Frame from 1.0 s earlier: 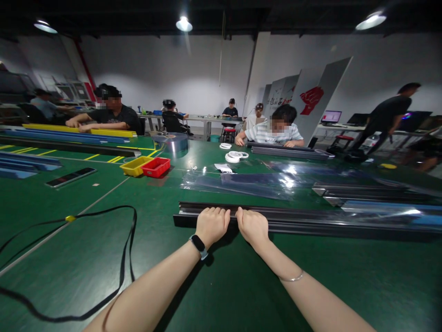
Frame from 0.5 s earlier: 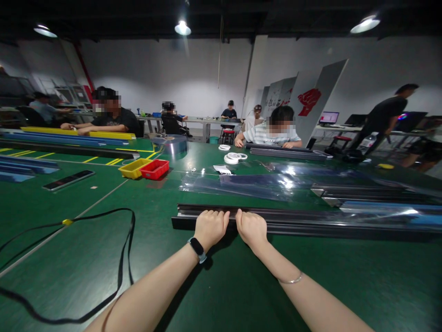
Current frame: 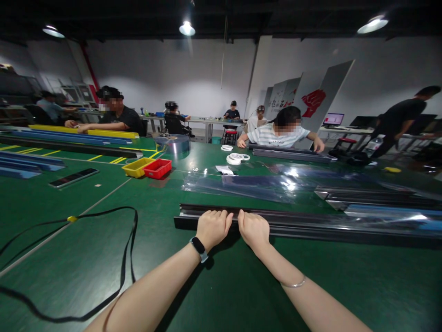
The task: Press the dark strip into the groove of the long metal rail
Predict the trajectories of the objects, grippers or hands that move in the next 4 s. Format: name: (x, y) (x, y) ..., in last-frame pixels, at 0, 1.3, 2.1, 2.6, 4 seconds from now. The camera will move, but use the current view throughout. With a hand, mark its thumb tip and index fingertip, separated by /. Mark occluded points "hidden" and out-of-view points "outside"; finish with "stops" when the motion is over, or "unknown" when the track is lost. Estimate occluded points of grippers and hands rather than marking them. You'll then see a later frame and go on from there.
long black metal rail: (298, 225) (297, 224) (295, 224) (293, 224) (285, 221)

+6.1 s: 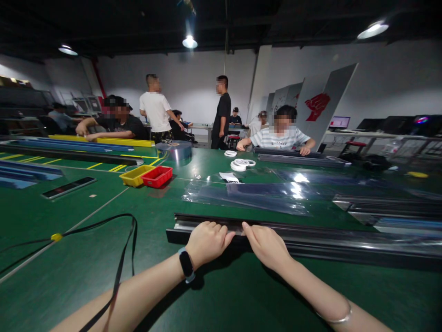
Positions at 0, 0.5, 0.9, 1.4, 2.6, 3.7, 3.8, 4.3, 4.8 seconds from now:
right hand: (246, 228)/(248, 239) (246, 230)/(246, 236) (244, 230)/(247, 238) (246, 229)/(247, 236) (247, 228)/(246, 236) (246, 228)/(240, 233) (244, 231)/(239, 233) (246, 225)/(243, 236) (247, 226)/(247, 235)

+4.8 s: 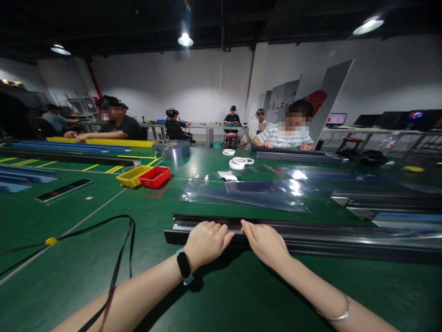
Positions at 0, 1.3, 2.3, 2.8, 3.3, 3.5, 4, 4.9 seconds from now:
left hand: (232, 236)/(223, 237) (232, 236)/(223, 237) (222, 231)/(216, 234) (226, 232)/(219, 235) (228, 230)/(220, 232) (233, 233)/(223, 232) (232, 231)/(222, 235) (229, 229)/(223, 235)

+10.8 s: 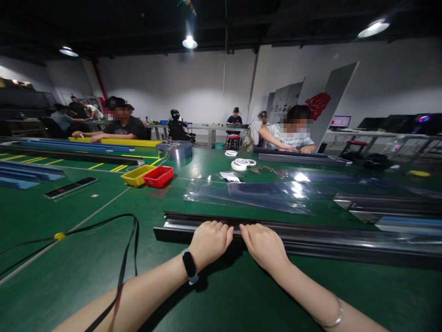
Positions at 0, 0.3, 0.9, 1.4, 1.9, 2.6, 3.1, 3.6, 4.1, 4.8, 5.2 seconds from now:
right hand: (244, 229)/(249, 238) (243, 228)/(249, 238) (246, 228)/(252, 238) (250, 227)/(253, 235) (252, 228)/(253, 231) (248, 230)/(248, 232) (248, 228)/(251, 234) (250, 228)/(253, 234) (251, 229)/(253, 234) (256, 229)/(254, 229) (249, 230)/(249, 231)

